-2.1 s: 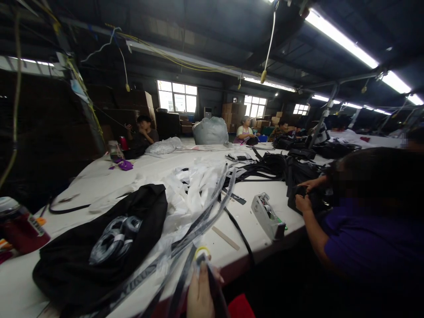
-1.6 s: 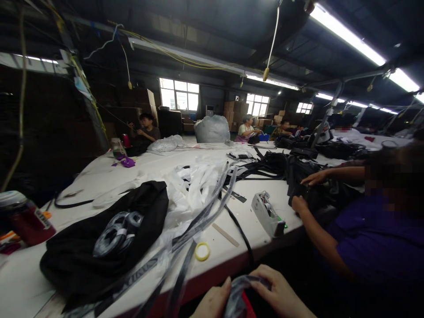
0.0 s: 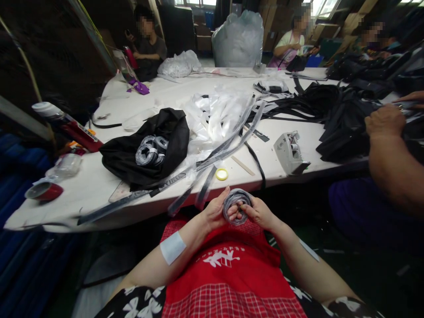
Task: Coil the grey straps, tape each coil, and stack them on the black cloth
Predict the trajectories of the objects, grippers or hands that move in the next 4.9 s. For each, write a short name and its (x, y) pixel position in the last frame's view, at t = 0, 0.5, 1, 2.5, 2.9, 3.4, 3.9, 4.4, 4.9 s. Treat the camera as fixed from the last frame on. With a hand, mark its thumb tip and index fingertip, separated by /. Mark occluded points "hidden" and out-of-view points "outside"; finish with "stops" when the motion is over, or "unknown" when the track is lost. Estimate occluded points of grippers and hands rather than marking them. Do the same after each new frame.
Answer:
grey strap in clear film: (237, 206) (234, 238) (229, 235) (231, 233) (232, 233) (232, 237) stops
white paper strip: (242, 166) (242, 166) (241, 161) (240, 178) (244, 233) (238, 227) (242, 218) (237, 219) (235, 220)
left hand: (229, 186)/(239, 207) (236, 220)/(238, 228) (230, 215)/(235, 222) (234, 216)/(237, 222) (236, 215)/(238, 221) (236, 219)/(239, 223) (241, 224)/(240, 228) (235, 221)/(234, 227) (237, 224)/(231, 217)
right hand: (241, 206)/(236, 201) (233, 228)/(234, 223) (245, 165)/(245, 167) (249, 188)/(250, 195) (250, 236)/(267, 240) (238, 224)/(246, 228) (237, 210)/(240, 224) (238, 214)/(238, 223) (235, 223)/(235, 222)

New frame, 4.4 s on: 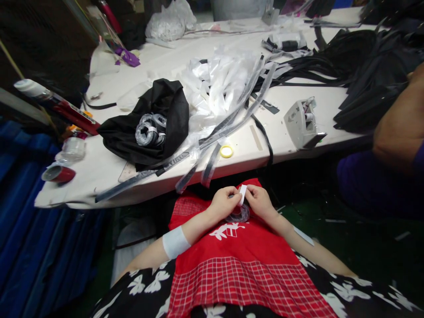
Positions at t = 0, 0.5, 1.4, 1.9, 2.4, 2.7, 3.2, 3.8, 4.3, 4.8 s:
grey strap in clear film: (239, 211) (239, 212) (234, 194) (237, 186) (240, 178) (242, 174) (234, 173) (238, 180) (233, 174) (230, 169)
white paper strip: (242, 194) (240, 195) (238, 187) (242, 182) (246, 177) (248, 174) (236, 173) (239, 182) (237, 178) (236, 173)
piece of clear tape: hidden hidden hidden (320, 126) (310, 153) (258, 174) (244, 176) (244, 182) hidden hidden
left hand: (240, 196)/(239, 201) (242, 199)/(236, 193) (240, 188)/(238, 187) unknown
right hand: (243, 190)/(243, 198) (240, 197)/(241, 197) (251, 200)/(238, 187) (322, 121)/(319, 130) (306, 150)/(307, 157) (259, 172)/(258, 177) (245, 177)/(246, 184) (246, 180)/(242, 186) (261, 174)/(257, 177) (257, 178)/(263, 184)

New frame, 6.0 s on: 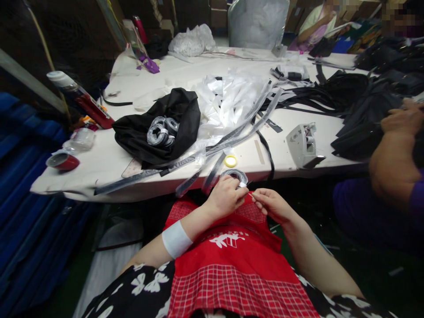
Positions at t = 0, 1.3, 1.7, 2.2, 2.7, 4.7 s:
grey strap in clear film: (235, 179) (234, 183) (242, 185) (165, 113) (181, 108) (181, 108)
grey strap in clear film: (221, 144) (221, 144) (221, 144) (221, 144) (218, 145) (256, 218)
piece of clear tape: (250, 193) (239, 188) hidden hidden hidden hidden
left hand: (244, 196)/(245, 193) (240, 181)/(239, 179) (242, 188)/(244, 180) (173, 117)/(173, 111) (213, 156)/(211, 158) (250, 219)/(238, 229)
right hand: (252, 194)/(254, 202) (242, 190)/(242, 195) (237, 189)/(240, 195) (242, 188)/(238, 190) (246, 193)/(243, 196) (282, 207)/(283, 210)

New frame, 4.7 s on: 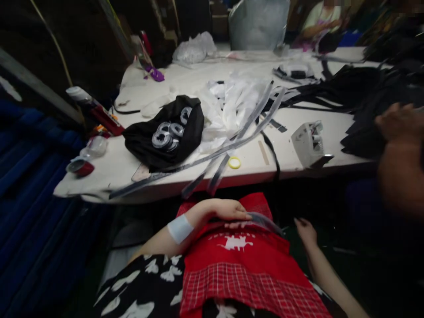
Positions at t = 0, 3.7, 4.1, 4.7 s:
grey strap in clear film: (260, 220) hidden (254, 187) (248, 194)

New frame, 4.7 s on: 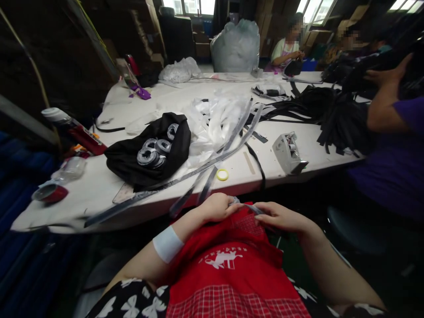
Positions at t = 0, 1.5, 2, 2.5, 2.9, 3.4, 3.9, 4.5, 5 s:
grey strap in clear film: (237, 204) (237, 228) (236, 239) (232, 240) (231, 240) (232, 236) (233, 234) (232, 235) (235, 231)
white paper strip: (249, 163) (249, 163) (250, 162) (251, 163) (252, 164) (238, 226) (246, 232) hidden hidden
right hand: (255, 217)/(249, 216) (239, 237)/(240, 237) (249, 177)/(249, 176) unknown

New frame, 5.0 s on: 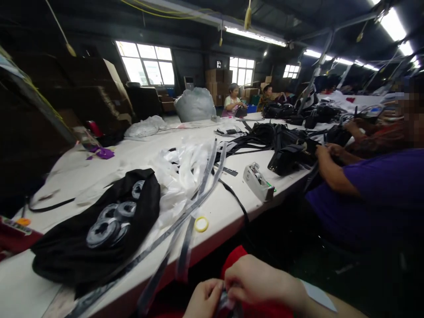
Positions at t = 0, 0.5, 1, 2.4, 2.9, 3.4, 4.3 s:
grey strap in clear film: (227, 305) outside (230, 316) (222, 276) (224, 279) (218, 265) hidden
white paper strip: hidden (230, 293) (224, 290) (223, 276) (227, 280) (222, 264) hidden
piece of clear tape: hidden hidden hidden hidden (269, 185) (254, 214) hidden
left hand: (226, 282)/(227, 301) (229, 293)/(232, 300) unknown
right hand: (231, 294)/(228, 294) (225, 264)/(229, 285) (226, 280)/(222, 283) (251, 226)/(245, 223) (269, 184)/(268, 186) (253, 214)/(254, 218) unknown

